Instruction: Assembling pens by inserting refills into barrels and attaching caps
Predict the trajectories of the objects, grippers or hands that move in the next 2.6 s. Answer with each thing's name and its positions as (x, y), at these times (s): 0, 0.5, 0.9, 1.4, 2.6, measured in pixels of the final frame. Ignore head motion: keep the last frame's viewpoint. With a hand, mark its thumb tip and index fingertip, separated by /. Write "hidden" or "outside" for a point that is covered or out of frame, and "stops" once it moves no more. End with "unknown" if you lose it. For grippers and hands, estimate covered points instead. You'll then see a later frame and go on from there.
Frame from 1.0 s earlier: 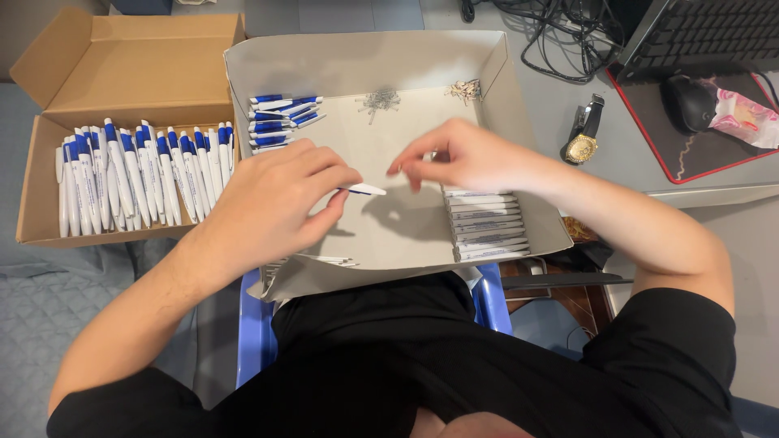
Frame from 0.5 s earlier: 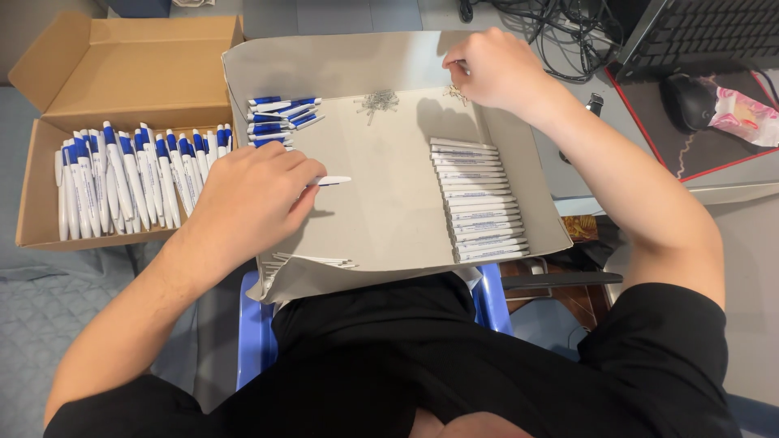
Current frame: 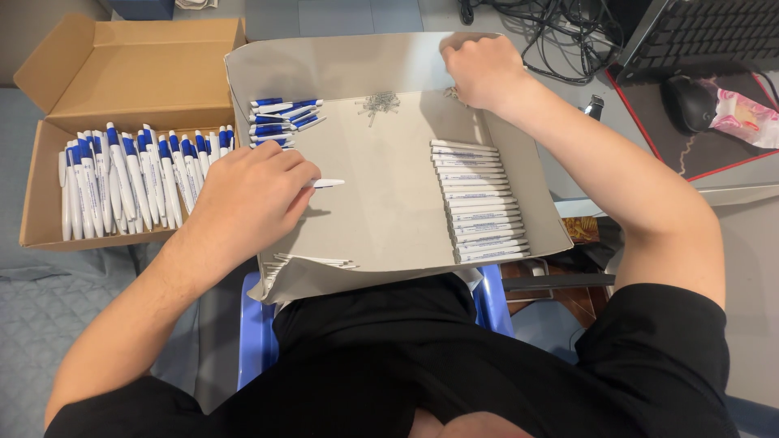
white and blue pen cap section: (324, 183) (322, 183) (320, 183) (317, 184) (326, 143)
left hand: (307, 184)/(303, 185) (305, 184)/(300, 186) (302, 184)/(296, 185) (299, 184)/(292, 186) (297, 138)/(306, 139)
right hand: (473, 83)/(459, 62) (492, 79)/(478, 86) (488, 78)/(478, 88) (491, 80)/(483, 91) (468, 98)/(456, 97)

